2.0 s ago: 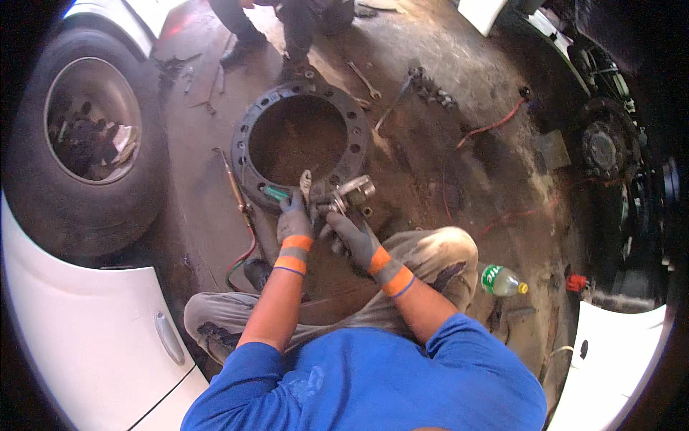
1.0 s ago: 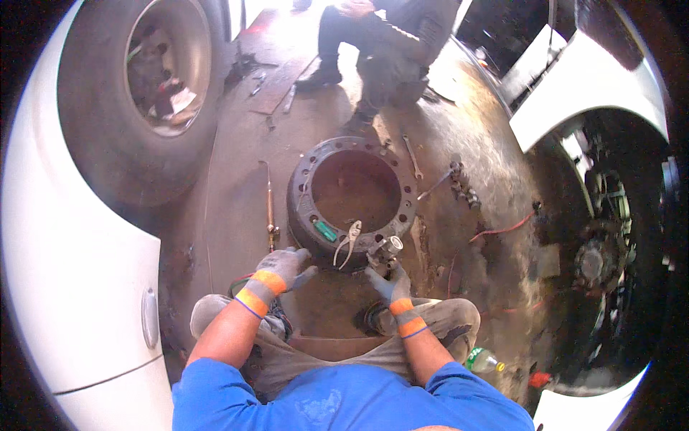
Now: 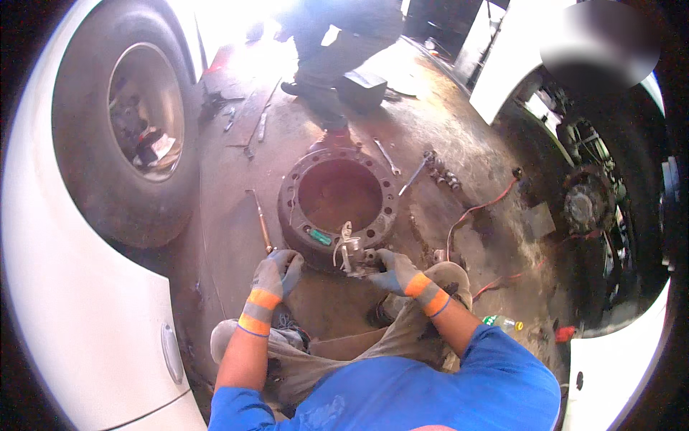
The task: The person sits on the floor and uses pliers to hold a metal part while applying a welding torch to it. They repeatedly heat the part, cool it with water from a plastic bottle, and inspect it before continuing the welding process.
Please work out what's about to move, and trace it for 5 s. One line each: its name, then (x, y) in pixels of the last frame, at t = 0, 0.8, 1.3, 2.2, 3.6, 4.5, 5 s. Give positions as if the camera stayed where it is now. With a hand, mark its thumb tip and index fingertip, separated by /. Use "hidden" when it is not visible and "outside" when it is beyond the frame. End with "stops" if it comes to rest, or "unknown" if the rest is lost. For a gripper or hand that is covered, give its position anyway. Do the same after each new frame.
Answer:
metal valve part with bracket: (358, 258) (328, 265) (340, 265) (350, 251) (348, 259) (363, 259) (363, 270)
left hand: (301, 257)/(296, 263) (298, 239)/(309, 236) (325, 254)/(322, 251) (331, 244)/(332, 257) (329, 253)/(331, 254) (331, 265)/(336, 249) (332, 285)/(338, 271)
right hand: (366, 274)/(371, 258) (351, 280)/(337, 266) (360, 254)/(354, 241) (372, 251)/(361, 256) (372, 254)/(372, 250) (386, 258)/(389, 234) (383, 260)/(380, 237)

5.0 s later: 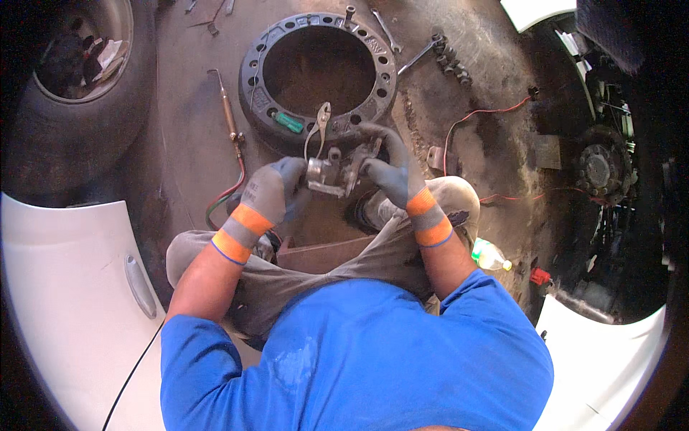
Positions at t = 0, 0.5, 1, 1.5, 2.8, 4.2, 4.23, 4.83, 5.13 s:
metal valve part with bracket: (339, 171) (363, 161) (393, 85) (389, 84) stops
green lighter: (289, 122) (289, 122) (289, 122) (289, 122) (289, 122) (327, 167) (327, 166) (369, 79) hidden
brass welding torch: (228, 114) (228, 114) (228, 114) (228, 114) (228, 114) (226, 119) (227, 117) (201, 99) (283, 91)
left hand: (299, 189)/(307, 170) (327, 173)/(328, 155) (305, 163)/(301, 137) (294, 167)/(287, 143) (290, 168)/(281, 151) (238, 140)/(231, 152) (241, 139)/(233, 150) (207, 128)/(215, 131) (241, 159)/(244, 157)
right hand: (366, 161)/(365, 129) (389, 147)/(381, 126) (409, 76)/(412, 59) (403, 74)/(405, 62) (401, 75)/(414, 68) (314, 167)/(299, 155) (314, 165)/(299, 152) (370, 94)/(351, 70) (405, 66)/(389, 57)

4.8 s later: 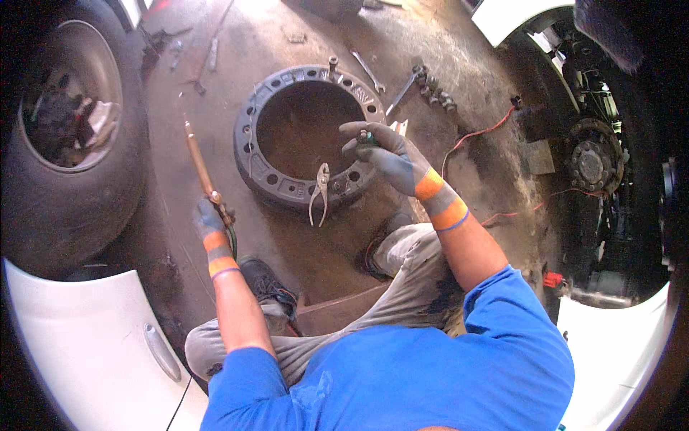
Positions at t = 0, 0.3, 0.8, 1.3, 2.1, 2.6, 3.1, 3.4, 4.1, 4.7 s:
brass welding torch: (199, 164) (286, 166) (381, 220) (399, 235) (358, 216) (349, 217) (339, 217) (329, 240) (339, 212) (338, 211)
left hand: (209, 194)/(218, 196) (251, 235)/(253, 230) (321, 262)/(316, 260) (333, 265)/(330, 257) (306, 264)/(307, 255) (303, 268)/(304, 248) (299, 285)/(303, 266) (294, 297)/(297, 282) (309, 274)/(310, 257) (311, 272)/(313, 253)
right hand: (369, 157)/(347, 133) (399, 120)/(382, 111) (425, 120)/(425, 118) (446, 121)/(447, 136) (360, 219)/(353, 198) (323, 233)/(317, 213) (313, 240)/(307, 222) (305, 258)/(309, 251) (310, 227)/(315, 229) (312, 225)/(321, 227)

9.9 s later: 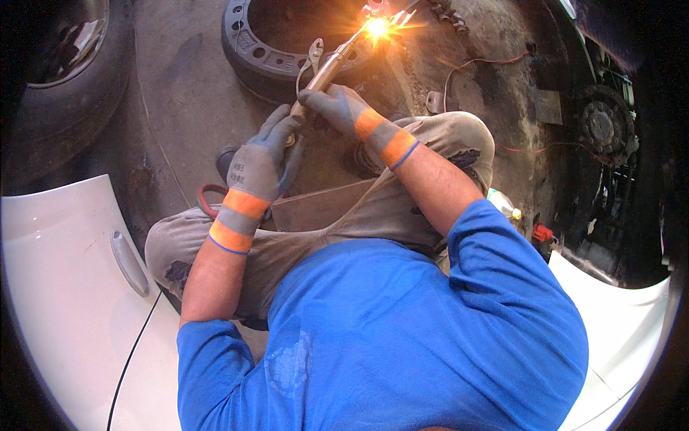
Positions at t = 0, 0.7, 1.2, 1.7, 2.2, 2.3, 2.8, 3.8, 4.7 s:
left hand: (297, 143)/(297, 120) (297, 144)/(296, 122) (296, 145)/(295, 121) (298, 142)/(297, 121) (297, 141)/(296, 119) (297, 141)/(294, 119) (294, 141)/(292, 121) (284, 155)/(282, 133) (287, 150)/(286, 129)
right hand: (302, 96)/(313, 105) (301, 98)/(314, 106) (302, 98)/(314, 107) (304, 97)/(317, 107) (303, 97)/(314, 105) (302, 96)/(314, 104) (300, 98)/(316, 105) (292, 113)/(313, 119) (300, 110)/(319, 115)

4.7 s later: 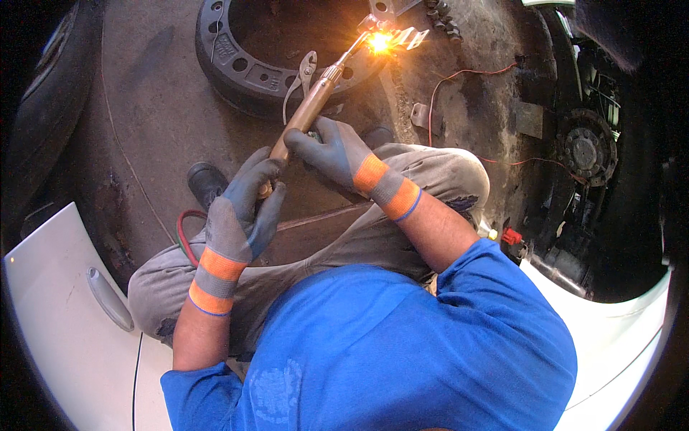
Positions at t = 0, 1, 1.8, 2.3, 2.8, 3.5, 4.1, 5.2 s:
brass welding torch: (308, 110) (309, 109) (308, 107) (310, 109) (310, 107) (308, 109) (308, 110) (292, 92)
left hand: (278, 191)/(277, 168) (279, 191)/(278, 165) (281, 190)/(280, 165) (279, 192)/(278, 166) (280, 190)/(279, 164) (280, 191)/(279, 166) (280, 194)/(278, 167) (255, 207)/(250, 184)
right hand: (290, 138)/(308, 138) (296, 137)/(313, 137) (295, 137)/(315, 138) (294, 138)/(309, 137) (295, 135)/(309, 134) (293, 137)/(313, 139) (290, 140)/(312, 143) (285, 149)/(276, 135)

